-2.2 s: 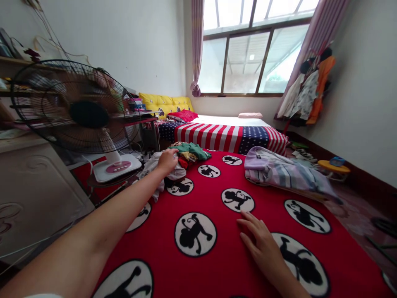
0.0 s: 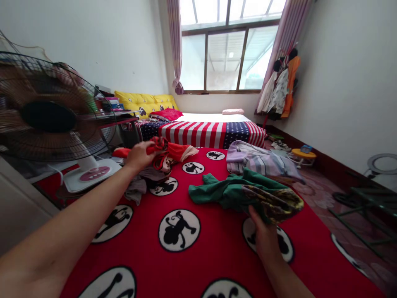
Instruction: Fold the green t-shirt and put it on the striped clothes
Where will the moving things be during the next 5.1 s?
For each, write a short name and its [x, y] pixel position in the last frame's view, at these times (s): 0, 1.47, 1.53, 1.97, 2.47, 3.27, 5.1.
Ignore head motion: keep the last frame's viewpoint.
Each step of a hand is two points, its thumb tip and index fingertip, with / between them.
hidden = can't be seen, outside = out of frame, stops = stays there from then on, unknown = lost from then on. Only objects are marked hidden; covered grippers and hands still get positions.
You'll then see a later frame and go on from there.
green t-shirt: [245, 195] [242, 220] [240, 219] [248, 212] [226, 228] [217, 230] [204, 213]
orange-red garment: [163, 155] [149, 167] stops
left hand: [154, 155]/[156, 146] [210, 224]/[213, 209] [217, 231]/[220, 204] [189, 194]/[188, 194] [172, 183]/[169, 179] [208, 226]/[213, 223] [202, 224]/[196, 222]
right hand: [249, 206]/[254, 192] [280, 196]/[282, 193] [272, 195]/[273, 191] [312, 186]/[311, 179] unknown

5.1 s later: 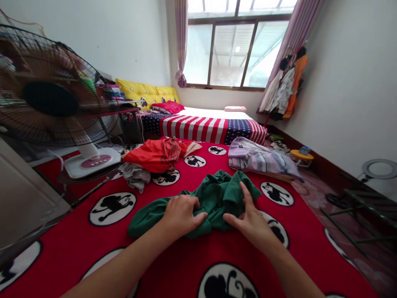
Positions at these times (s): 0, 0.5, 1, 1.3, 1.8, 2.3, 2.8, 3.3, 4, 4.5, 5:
green t-shirt: [208, 203] [210, 217] [212, 234] [211, 235] [212, 222] [208, 232] [206, 213] [203, 211] [223, 212] [219, 225] [223, 222]

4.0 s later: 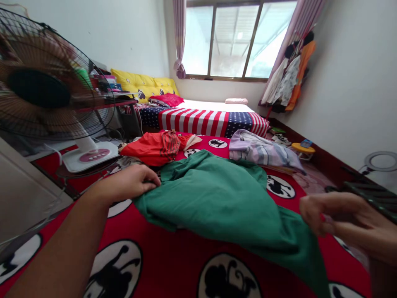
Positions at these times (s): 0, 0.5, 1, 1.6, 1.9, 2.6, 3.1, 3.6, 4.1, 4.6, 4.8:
green t-shirt: [223, 205] [219, 218] [223, 214] [220, 213] [213, 213] [215, 213] [219, 212] [215, 208] [217, 206] [221, 211] [221, 209]
left hand: [157, 185]/[162, 185] [187, 197]/[193, 185] [200, 179]/[198, 169] [200, 179]/[199, 170] [200, 179]/[199, 170] [201, 179]/[199, 170] [200, 179]/[199, 170] [201, 155]/[193, 148] [202, 151]/[203, 148] [207, 160]/[210, 155] [208, 159]/[211, 155]
right hand: [309, 214]/[312, 225] [262, 200]/[265, 194] unknown

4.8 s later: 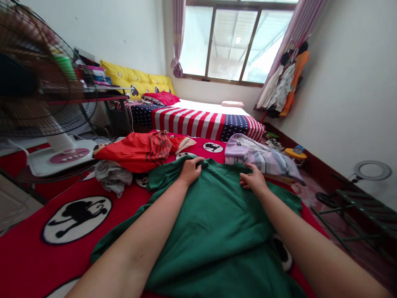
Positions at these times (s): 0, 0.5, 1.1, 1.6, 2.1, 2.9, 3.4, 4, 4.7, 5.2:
green t-shirt: [214, 223] [213, 224] [213, 226] [213, 226] [213, 225] [218, 270] [207, 270] [208, 257] [215, 236] [219, 236]
left hand: [201, 165]/[205, 160] [200, 163]/[204, 154] [210, 172]/[209, 163] [194, 201]/[195, 183] [123, 254]/[132, 219] [92, 255]/[111, 219] outside/[98, 283] [162, 210]/[164, 194] [191, 173]/[187, 159] [195, 174]/[189, 165]
right hand: [241, 173]/[245, 164] [248, 165]/[245, 163] [218, 188]/[220, 176] [224, 204]/[225, 188] outside outside outside [284, 207]/[281, 200] [260, 184]/[263, 179] [259, 180]/[266, 172]

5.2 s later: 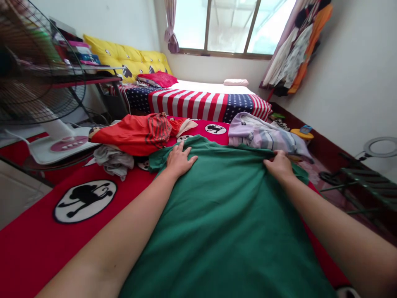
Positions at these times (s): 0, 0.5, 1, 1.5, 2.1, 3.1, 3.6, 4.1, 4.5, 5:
green t-shirt: [223, 214] [214, 231] [210, 231] [206, 227] [207, 231] [211, 228] [210, 222] [215, 227] [220, 215] [220, 210]
left hand: [197, 157]/[191, 148] [198, 180]/[200, 166] [171, 165]/[175, 163] [158, 163]/[153, 163] [155, 127]/[153, 125] [174, 147]/[170, 146] [154, 117]/[153, 114] [168, 127]/[171, 124] [193, 142]/[193, 139] [187, 136]/[188, 133]
right hand: [265, 161]/[272, 152] [264, 209]/[265, 187] [229, 189]/[226, 179] [204, 190]/[203, 182] [205, 190]/[203, 182] [206, 189]/[204, 182] [206, 189]/[204, 178] [204, 188]/[205, 175] stops

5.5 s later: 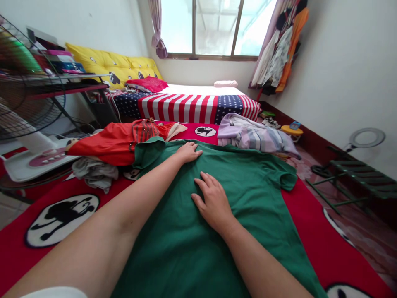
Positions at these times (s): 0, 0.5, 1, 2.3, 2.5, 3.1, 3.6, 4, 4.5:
green t-shirt: [211, 217] [211, 217] [199, 236] [180, 274] [187, 294] [219, 261] [218, 273] [218, 273] [223, 208]
left hand: [202, 151]/[199, 147] [173, 162]/[173, 138] [152, 140]/[154, 139] outside/[91, 294] outside/[125, 288] outside [169, 226]/[181, 212] [206, 189]/[196, 171] [206, 189]/[198, 172]
right hand: [194, 194]/[194, 179] [194, 194]/[194, 180] [194, 193]/[195, 180] [177, 149]/[181, 150] [189, 134]/[190, 135] [218, 160]/[222, 153] [205, 245]/[199, 235] [205, 232]/[209, 233] [184, 141]/[186, 135]

